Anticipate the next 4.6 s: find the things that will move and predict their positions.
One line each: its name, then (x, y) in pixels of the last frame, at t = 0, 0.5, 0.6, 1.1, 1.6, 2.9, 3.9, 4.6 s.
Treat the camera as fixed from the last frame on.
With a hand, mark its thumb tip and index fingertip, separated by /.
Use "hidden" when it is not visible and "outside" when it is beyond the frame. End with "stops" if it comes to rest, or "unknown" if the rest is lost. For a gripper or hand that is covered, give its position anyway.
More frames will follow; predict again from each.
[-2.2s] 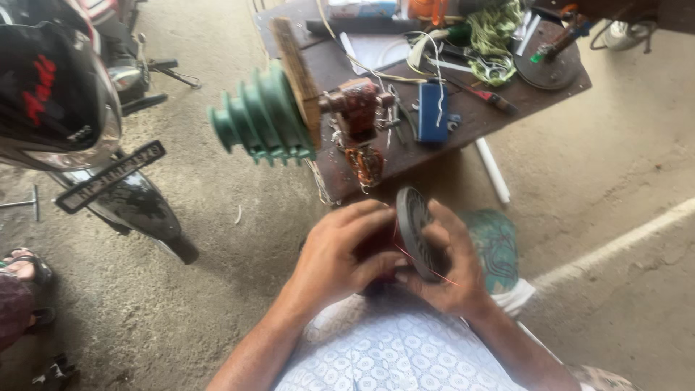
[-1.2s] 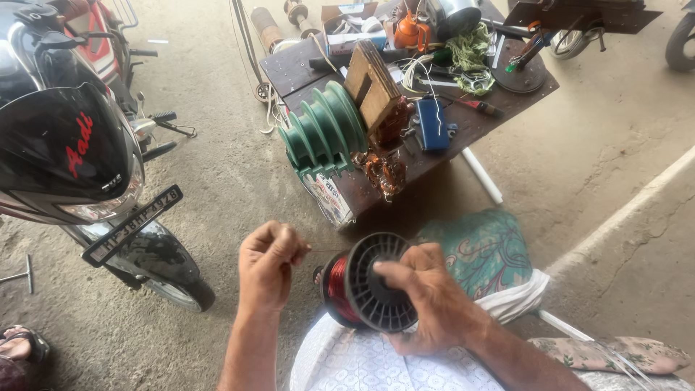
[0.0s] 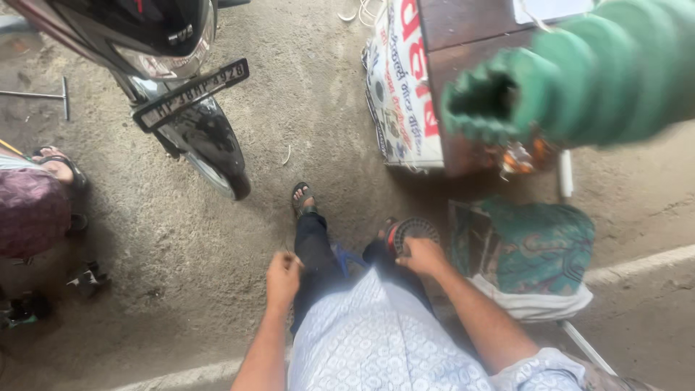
spool of copper wire: (410, 238) (380, 201) (380, 194) (363, 175) (349, 179) stops
thin copper wire strand: hidden hidden hidden hidden hidden hidden (399, 149) (496, 138)
left hand: (297, 253)/(293, 251) (319, 233)/(316, 233) (317, 227)/(314, 227) (318, 217)/(309, 219) (325, 213)/(316, 221) (361, 170)/(355, 182) (370, 83)/(370, 135) (499, 138)/(514, 140)
right hand: (397, 262)/(406, 249) (378, 223)/(386, 217) (378, 215)/(383, 206) (367, 193)/(369, 188) (354, 202)/(357, 192) (384, 253)/(388, 245) (408, 178)/(393, 163) (534, 155)/(519, 153)

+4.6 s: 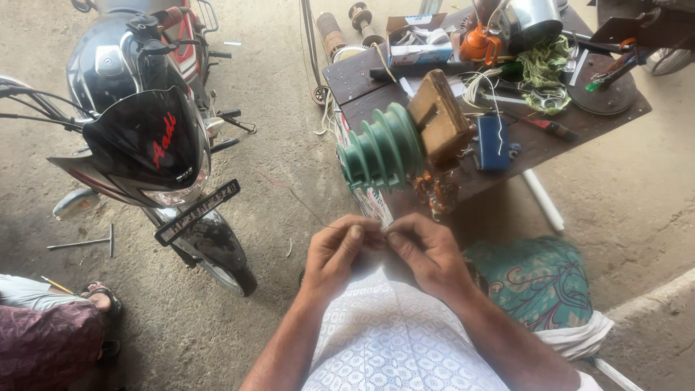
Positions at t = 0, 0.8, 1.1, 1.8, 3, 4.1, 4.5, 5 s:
wooden winding arm with green stepped formers: (413, 133) (413, 133) (413, 133) (385, 144) (392, 137) (388, 134) (368, 148) (356, 164)
thin copper wire strand: (364, 230) (267, 213) (265, 203) hidden hidden hidden hidden hidden
left hand: (361, 232)/(377, 230) (159, 168)/(188, 188) (209, 171)/(223, 182) (377, 235)/(379, 235) (342, 193)/(345, 190) (356, 200)/(352, 194) (348, 197)/(343, 195) (341, 205)/(323, 188)
right hand: (393, 239)/(388, 236) (379, 253)/(380, 250) (376, 241)/(378, 229) (456, 150)/(455, 130) (457, 144)/(458, 145) (532, 96)/(528, 103) (484, 159)/(481, 146) (474, 162)/(473, 150)

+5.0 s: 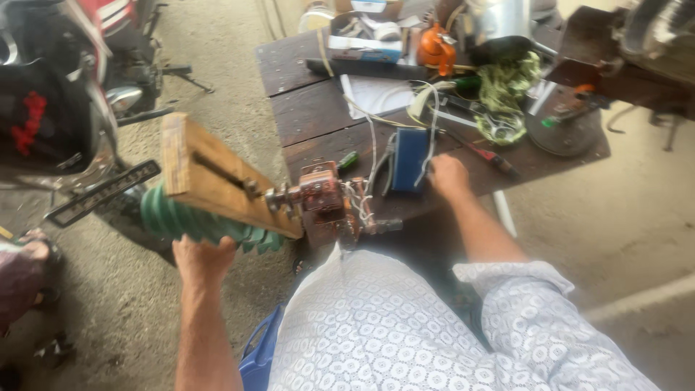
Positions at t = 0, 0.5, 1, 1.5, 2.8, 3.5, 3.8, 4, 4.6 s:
wooden winding arm with green stepped formers: (223, 193) (259, 192) (272, 180) (252, 183) (245, 173) (268, 169) (280, 151) (279, 146) (270, 143)
silver wrench: hidden hidden hidden hidden (383, 87) (298, 112) (257, 270) (191, 286) (410, 210)
left hand: (232, 227)/(212, 206) (250, 205)/(255, 211) (274, 230)/(267, 204) (277, 250)/(265, 194) (272, 242)/(265, 196) (270, 240)/(262, 190) (259, 220)/(265, 191) (244, 204)/(257, 195) (240, 187)/(259, 190)
right hand: (432, 176)/(433, 161) (438, 199)/(447, 180) (439, 194)/(454, 178) (445, 191)/(454, 186) (377, 101)/(379, 105) (330, 113)/(346, 113) (307, 270)/(320, 252) (256, 280)/(276, 263) (428, 210)/(425, 217)

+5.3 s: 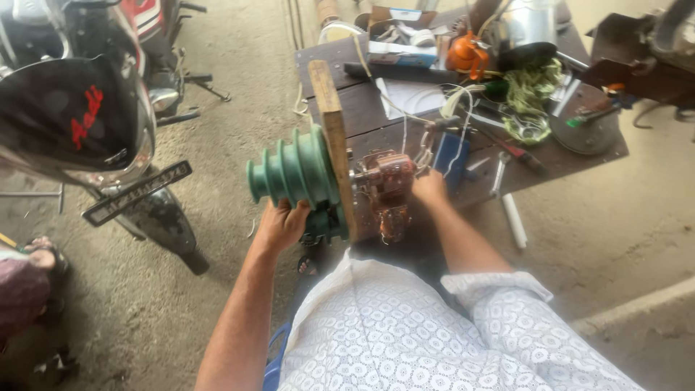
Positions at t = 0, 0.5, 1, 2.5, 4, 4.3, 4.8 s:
wooden winding arm with green stepped formers: (320, 161) (344, 151) (351, 140) (345, 171) (356, 131) (357, 132) (354, 123)
pliers with dark handles: hidden hidden (474, 161) (456, 233) (363, 214) (364, 211) (359, 210)
left hand: (305, 198)/(309, 191) (324, 186)/(330, 191) (322, 178)/(331, 183) (312, 208)/(326, 208) (310, 167)/(315, 153) (317, 168)/(323, 163) (318, 166)/(324, 167)
right hand: (411, 175)/(416, 176) (426, 155)/(440, 156) (471, 187)/(468, 173) (435, 300)/(426, 274) (366, 262)/(351, 242) (357, 244)/(344, 220) (345, 256)/(338, 233)

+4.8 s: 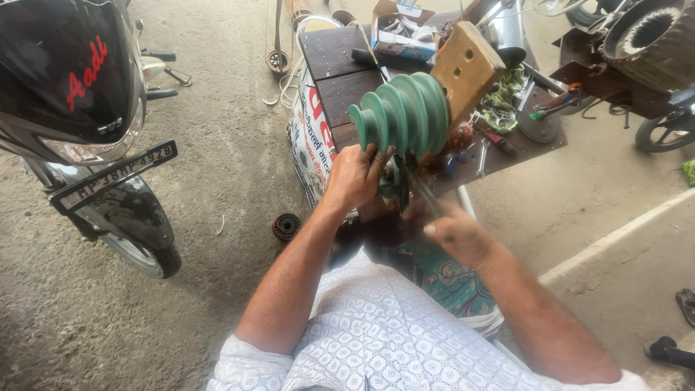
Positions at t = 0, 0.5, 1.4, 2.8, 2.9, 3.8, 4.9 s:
wooden winding arm with green stepped formers: (426, 106) (423, 114) (400, 131) (393, 116) (390, 112) (395, 104) (407, 105)
pliers with dark handles: (417, 190) (418, 193) (407, 200) (393, 161) (365, 172) (355, 127) (370, 123)
left hand: (390, 149)/(388, 150) (380, 147)/(388, 146) (479, 69)/(473, 78) (481, 76)/(473, 81) (483, 67)/(469, 78) (481, 65)/(499, 70) (484, 73)/(488, 83)
right hand: (431, 228)/(403, 213) (424, 234)/(402, 189) (390, 225)/(390, 196) (360, 141)/(389, 147) (342, 135)/(367, 149) (310, 127)/(344, 137) (361, 121)/(372, 127)

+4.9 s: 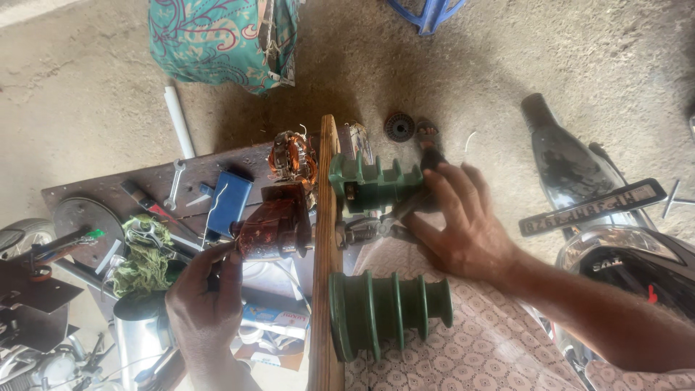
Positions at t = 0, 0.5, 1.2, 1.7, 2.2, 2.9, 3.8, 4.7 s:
wooden winding arm with green stepped formers: (335, 239) (334, 253) (338, 288) (333, 280) (329, 283) (339, 283) (334, 267) (334, 266)
pliers with dark handles: (393, 220) (399, 229) (387, 253) (362, 248) (358, 249) (368, 259) (369, 259) (372, 282)
left hand: (232, 255)/(227, 245) (232, 259)/(206, 252) outside/(311, 388) outside outside outside/(250, 380) (244, 301)/(220, 267) (232, 292)/(226, 256)
right hand: (401, 226)/(395, 213) (410, 258)/(402, 231) (422, 280)/(404, 249) (371, 275)/(360, 243) (373, 274)/(363, 248) (366, 279)/(350, 252) (369, 285)/(360, 255) (363, 287)/(368, 257)

